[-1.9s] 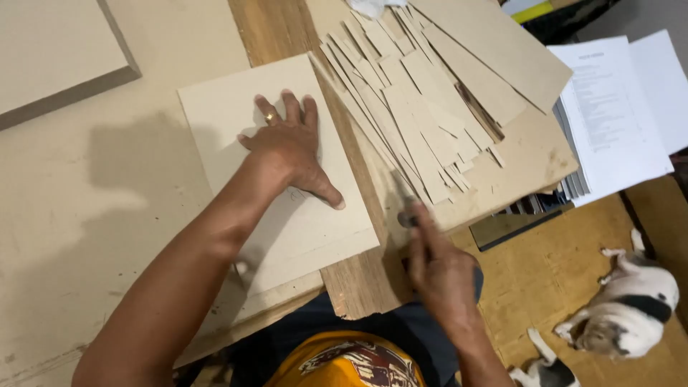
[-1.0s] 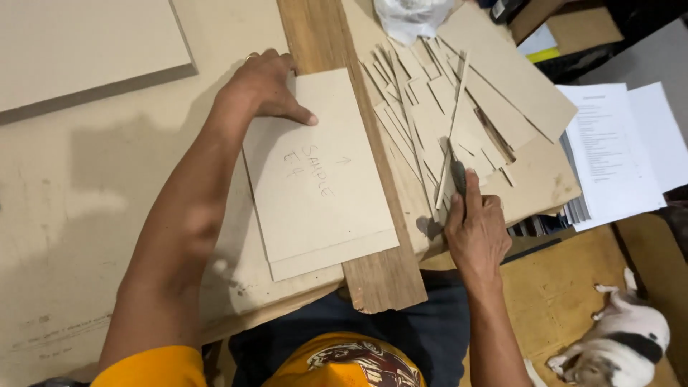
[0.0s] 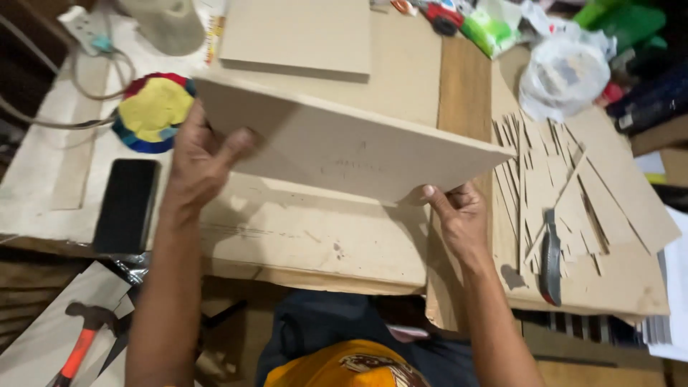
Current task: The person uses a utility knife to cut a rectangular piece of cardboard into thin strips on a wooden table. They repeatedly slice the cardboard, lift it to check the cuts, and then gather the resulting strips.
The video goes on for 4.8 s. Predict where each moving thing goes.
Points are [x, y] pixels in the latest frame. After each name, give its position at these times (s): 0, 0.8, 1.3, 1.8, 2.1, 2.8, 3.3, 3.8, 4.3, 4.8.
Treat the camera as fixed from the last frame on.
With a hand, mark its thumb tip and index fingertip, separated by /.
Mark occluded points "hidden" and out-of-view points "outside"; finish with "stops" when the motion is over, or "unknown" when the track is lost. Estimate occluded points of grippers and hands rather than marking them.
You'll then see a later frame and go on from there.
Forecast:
cardboard sheet stack marked SAMPLE E4: [344, 148] [372, 168] [392, 123] [375, 126] [365, 135] [357, 143] [358, 140] [376, 154] [410, 213] [406, 175]
left hand: [251, 134]/[236, 99] [338, 160]/[339, 140] [325, 158]/[317, 134] [318, 162]/[316, 142] [323, 172]/[307, 140] [309, 154]/[261, 104] [310, 155]/[259, 105] [327, 162]/[281, 98] [370, 227]/[339, 163] [370, 156]/[338, 99]
right hand: [424, 190]/[431, 178] [429, 193]/[440, 195] [429, 192]/[428, 187] [414, 193]/[410, 191] [399, 193]/[407, 206] [398, 189]/[397, 176] [407, 194]/[401, 188] [412, 205]/[441, 218] [450, 257]/[480, 263] [450, 216]/[444, 194]

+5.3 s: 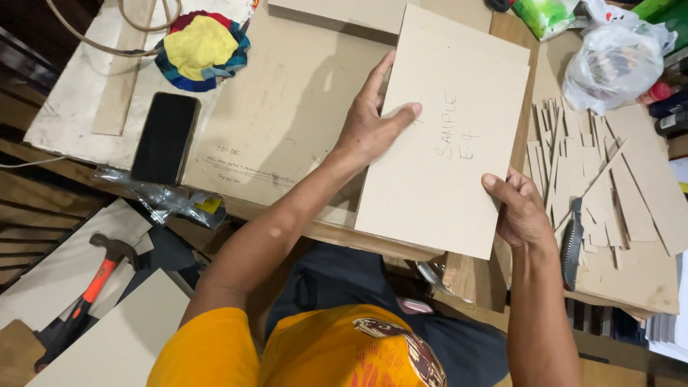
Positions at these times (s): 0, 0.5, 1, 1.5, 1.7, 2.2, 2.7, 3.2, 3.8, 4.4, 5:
cardboard sheet stack marked SAMPLE E4: [446, 134] [442, 122] [443, 120] [424, 188] [438, 190] [452, 182] [446, 183] [445, 174] [452, 172] [448, 168] [445, 170]
dark utility knife: [572, 245] [572, 245] [572, 245] [572, 245] [572, 245] [572, 245] [572, 245] [574, 235] [560, 221] [521, 188] [521, 184]
left hand: [416, 106]/[395, 53] [397, 99]/[371, 50] [394, 97]/[373, 49] [450, 147]/[447, 138] [463, 153]/[460, 145] [469, 149]/[469, 134] [463, 151]/[468, 123] [493, 202]/[501, 160] [501, 215]/[509, 156] [494, 216]/[509, 157] [494, 216]/[509, 156]
right hand: [486, 179]/[478, 161] [486, 169]/[484, 182] [484, 176]/[487, 194] [382, 243]/[380, 257] [390, 235]/[386, 231] [408, 241]/[402, 224] [466, 207]/[478, 197] [555, 233]/[554, 229] [566, 218]/[576, 200] [533, 188]/[538, 171] [530, 184]/[537, 168]

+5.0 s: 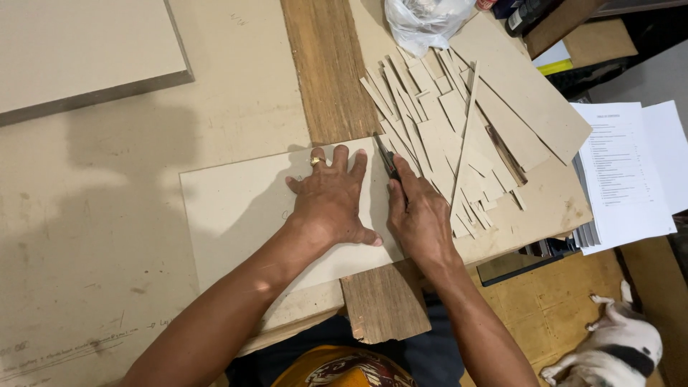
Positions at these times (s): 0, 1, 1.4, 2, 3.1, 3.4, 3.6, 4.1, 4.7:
dark utility knife: [392, 174] [411, 265] [414, 289] [418, 298] [385, 169] [399, 215] [412, 261] [427, 295] [389, 172]
left hand: [368, 244]/[359, 159] [382, 249]/[362, 155] [382, 251]/[361, 157] [383, 251]/[361, 156] [375, 253]/[363, 159] [377, 253]/[362, 162] [385, 254]/[364, 153] [385, 255]/[365, 153] [376, 254]/[362, 160]
right hand: [394, 182]/[394, 157] [416, 294]/[420, 253] [416, 328]/[423, 285] [423, 337]/[430, 297] [390, 183]/[387, 156] [402, 232]/[401, 201] [418, 286]/[418, 249] [434, 332]/[437, 291] [397, 191]/[392, 162]

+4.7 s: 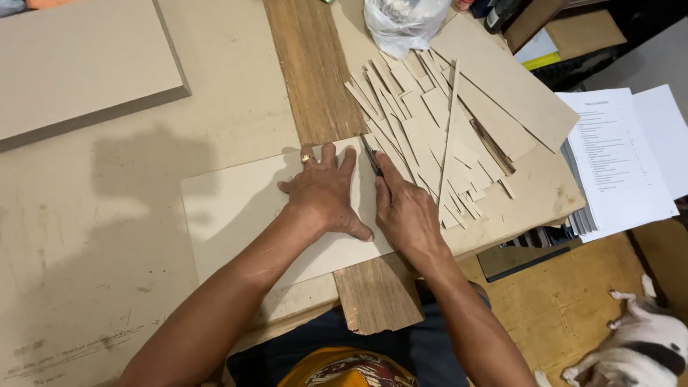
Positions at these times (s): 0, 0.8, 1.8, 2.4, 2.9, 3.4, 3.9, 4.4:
dark utility knife: [376, 167] [400, 241] [379, 169] [372, 168] [410, 278] [423, 231] [377, 170] [374, 168]
right hand: [382, 183]/[377, 156] [404, 263]/[403, 227] [386, 185]/[382, 157] [374, 178]/[370, 152] [414, 309]/[417, 268] [426, 259]/[428, 223] [380, 184]/[377, 154] [378, 174]/[372, 153]

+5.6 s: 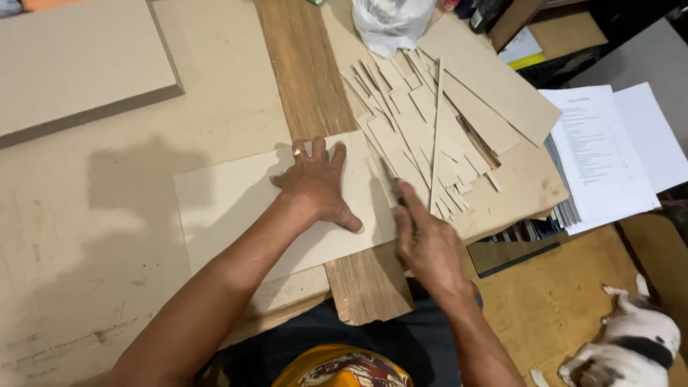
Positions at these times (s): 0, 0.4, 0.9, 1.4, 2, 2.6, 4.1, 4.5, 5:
dark utility knife: [397, 191] [365, 162] [358, 160] [384, 230] [409, 271] [361, 163] [409, 236] [363, 164] [358, 159]
right hand: [402, 216]/[402, 188] [369, 176]/[366, 147] [361, 171]/[359, 144] [388, 253]/[388, 224] [415, 299]/[415, 258] [366, 178]/[363, 151] [415, 264]/[417, 226] [368, 179]/[366, 153] [361, 164]/[359, 144]

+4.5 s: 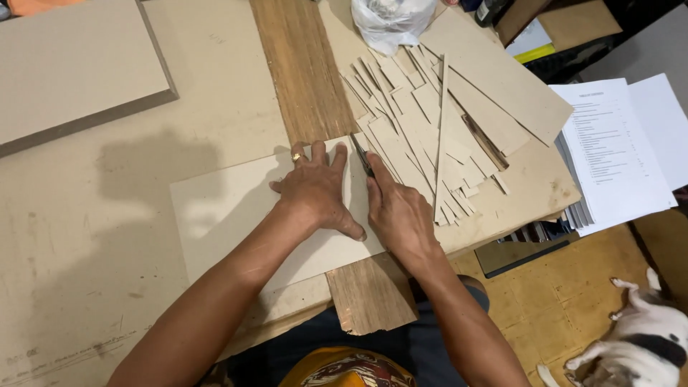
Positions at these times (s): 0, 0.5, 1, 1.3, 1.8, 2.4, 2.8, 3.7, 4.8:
dark utility knife: [367, 168] [361, 164] [397, 261] [406, 285] [411, 225] [370, 169] [360, 164] [404, 280] [370, 167]
right hand: [372, 184]/[369, 157] [364, 169]/[362, 147] [406, 283]/[402, 251] [416, 315]/[416, 274] [416, 251]/[418, 214] [377, 186]/[376, 159] [365, 176]/[361, 151] [408, 314]/[408, 271] [376, 184]/[372, 154]

